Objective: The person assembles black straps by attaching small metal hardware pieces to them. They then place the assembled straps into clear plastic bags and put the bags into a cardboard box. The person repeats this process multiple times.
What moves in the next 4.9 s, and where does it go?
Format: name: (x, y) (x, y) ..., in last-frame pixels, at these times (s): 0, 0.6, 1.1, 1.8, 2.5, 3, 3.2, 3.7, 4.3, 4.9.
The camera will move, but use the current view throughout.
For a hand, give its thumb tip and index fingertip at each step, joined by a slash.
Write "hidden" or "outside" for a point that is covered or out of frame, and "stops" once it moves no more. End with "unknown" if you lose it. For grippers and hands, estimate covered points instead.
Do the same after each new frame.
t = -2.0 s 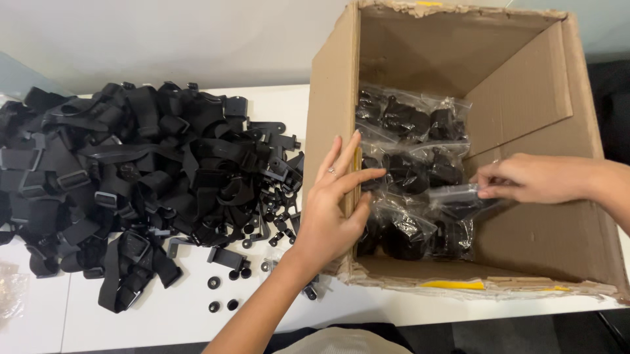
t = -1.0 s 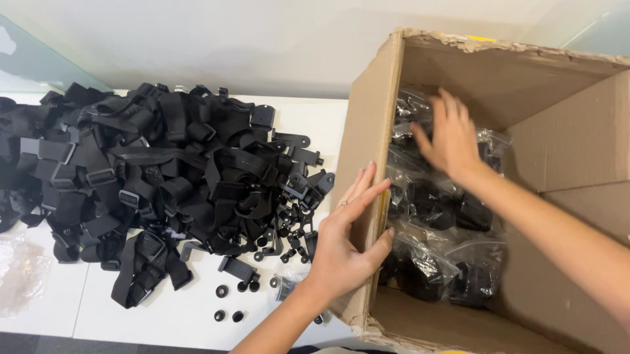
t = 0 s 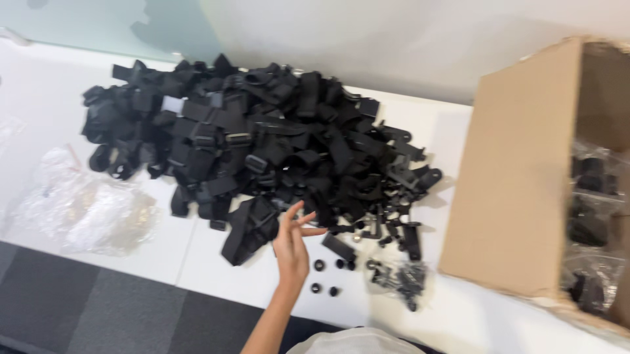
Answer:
clear zip bag: hidden hidden (115, 220) (95, 234) (185, 251) (178, 251) (185, 257) (185, 255) (207, 253) (202, 238)
black strap with buckles: (239, 116) (239, 116) (239, 116) (239, 116) (239, 116) (239, 116) (239, 116) (239, 116) (239, 116) (233, 131)
left hand: (294, 218)/(298, 201) (144, 230)/(120, 217) (142, 231)/(137, 223) (112, 228)/(119, 222) (190, 243)/(181, 233) (205, 251)/(202, 246) (202, 250)/(206, 246) (177, 258)/(174, 249) (198, 231)/(202, 226) (221, 154)/(212, 145)

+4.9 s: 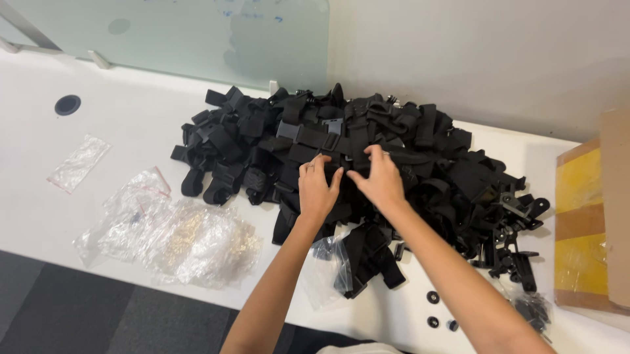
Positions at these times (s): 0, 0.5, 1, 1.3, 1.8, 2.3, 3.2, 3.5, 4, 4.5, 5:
black head strap with mount plate: (299, 134) (299, 134) (318, 121) (309, 124) (309, 124) (327, 120) (407, 205) (427, 225) (427, 231) (436, 238) (443, 244)
black strap with buckles: (359, 148) (409, 114) (424, 128) (422, 134) (426, 156) (432, 152) hidden hidden hidden hidden hidden
left hand: (341, 170)/(329, 161) (338, 154)/(333, 131) (353, 122)/(359, 108) (423, 149)/(432, 129) (338, 140)/(320, 129) (335, 137)/(304, 123) (388, 193)/(390, 209) (406, 218)/(415, 227) (406, 226)/(411, 228) (416, 231)/(424, 237) (421, 235)/(432, 245)
right hand: (352, 172)/(368, 155) (434, 106)/(431, 96) (431, 146)/(450, 113) (407, 133)/(414, 115) (420, 162)/(429, 144) (431, 186)/(436, 162) (465, 298)/(468, 284) (482, 285)/(477, 273) (486, 276)/(471, 258) (504, 280)/(500, 272) (496, 307)/(493, 286)

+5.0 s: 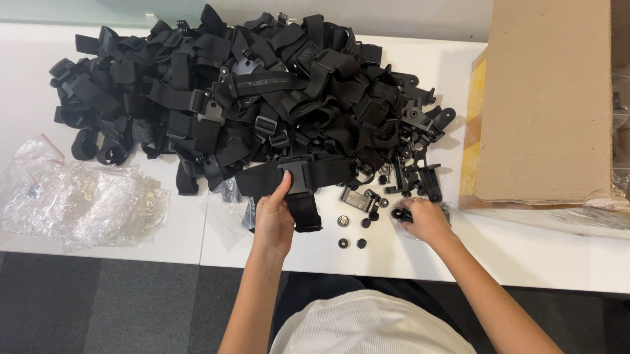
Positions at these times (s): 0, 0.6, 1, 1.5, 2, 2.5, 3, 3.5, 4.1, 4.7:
black head strap with mount plate: (295, 182) (305, 184) (312, 188) (318, 184) (321, 187) (343, 188) (342, 172) (354, 179) (350, 184) (348, 179)
black thumbscrew with metal shaft: (401, 213) (397, 212) (398, 189) (368, 175) (372, 165) (366, 168) (366, 159) (380, 166) (365, 163) (367, 154)
left hand: (285, 176)/(302, 184) (297, 178)/(311, 186) (315, 181)/(320, 186) (323, 178)/(326, 184) (335, 190)/(335, 176) (335, 185)/(347, 167) (360, 195)/(364, 187) (363, 186)/(350, 157) (347, 174)/(346, 152) (347, 166)/(345, 144)
right hand: (404, 225)/(402, 206) (388, 217)/(390, 207) (400, 186)/(394, 178) (379, 182)/(378, 172) (394, 166)/(392, 157) (371, 176)/(381, 167) (371, 168)/(366, 147) (374, 175)/(369, 156) (384, 170)/(383, 158) (393, 165)/(396, 173)

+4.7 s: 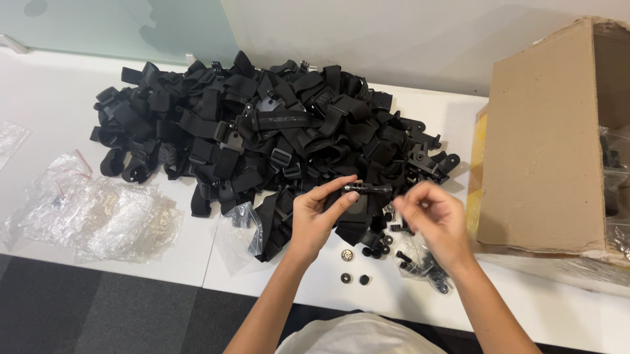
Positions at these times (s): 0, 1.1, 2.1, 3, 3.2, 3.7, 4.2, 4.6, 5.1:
black head strap with mount plate: (356, 208) (362, 206) (366, 207) (373, 203) (375, 205) (373, 207) (363, 204) (356, 206) (373, 213)
black thumbscrew with metal shaft: (375, 189) (385, 184) (390, 185) (398, 178) (403, 180) (395, 184) (393, 194) (388, 196) (398, 202)
left hand: (356, 198)/(356, 179) (365, 193)/(365, 173) (371, 192)/(371, 173) (379, 183)/(379, 169) (385, 187)/(384, 172) (382, 193)/(377, 173) (375, 204)/(376, 183) (366, 204)/(371, 185) (383, 224)/(382, 193)
right hand: (398, 202)/(401, 210) (405, 189)/(400, 191) (412, 187)/(404, 190) (404, 187)/(409, 178) (412, 181)/(412, 180) (411, 182)/(400, 193) (403, 180)/(406, 213) (397, 183)/(403, 212) (405, 191)/(397, 201)

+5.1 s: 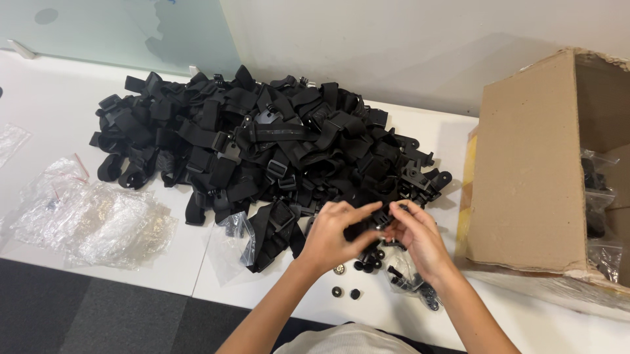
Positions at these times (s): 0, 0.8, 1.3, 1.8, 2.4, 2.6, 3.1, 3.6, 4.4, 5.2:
clear zip bag: (231, 246) (231, 246) (231, 246) (231, 246) (231, 246) (231, 246) (231, 246) (231, 246) (235, 250) (231, 259)
black head strap with mount plate: (366, 224) (364, 237) (366, 234) (355, 242) (322, 254) (315, 264) (300, 248) (293, 256) (281, 248) (242, 243)
black thumbscrew with metal shaft: (391, 214) (381, 226) hidden hidden hidden hidden hidden (297, 281) (292, 268) hidden
left hand: (376, 236)/(376, 205) (348, 206)/(360, 224) (329, 199)/(348, 215) (322, 203)/(337, 220) (315, 252)/(315, 235) (304, 259)/(307, 245) (276, 240)/(289, 229) (276, 250)/(289, 248) (236, 239)/(240, 236) (236, 259)/(235, 232)
right hand: (398, 204)/(390, 214) (364, 223)/(376, 231) (372, 222)/(381, 208) (372, 231)/(366, 226) (328, 234)/(328, 231) (326, 228)/(317, 242) (295, 256)/(315, 229) (280, 258)/(303, 233) (275, 247)/(278, 236) (240, 251)/(252, 232)

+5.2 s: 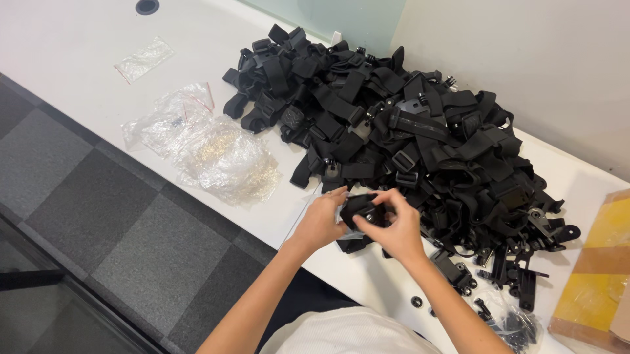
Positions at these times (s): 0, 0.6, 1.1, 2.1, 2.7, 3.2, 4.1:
clear zip bag: (340, 222) (349, 222) (354, 225) (328, 224) stops
black head strap with mount plate: (362, 211) (356, 215) (354, 217) (327, 221) (330, 225) stops
left hand: (341, 224)/(347, 198) (345, 230)/(347, 199) (335, 220)/(345, 199) (309, 212)/(306, 213) (309, 233)/(309, 227) (304, 219)/(290, 214) (310, 223)/(308, 221)
right hand: (359, 218)/(375, 204) (360, 218)/(360, 188) (362, 210)/(370, 203) (357, 231)/(357, 225) (365, 218)/(355, 211) (361, 216)/(359, 208) (347, 218)/(351, 214)

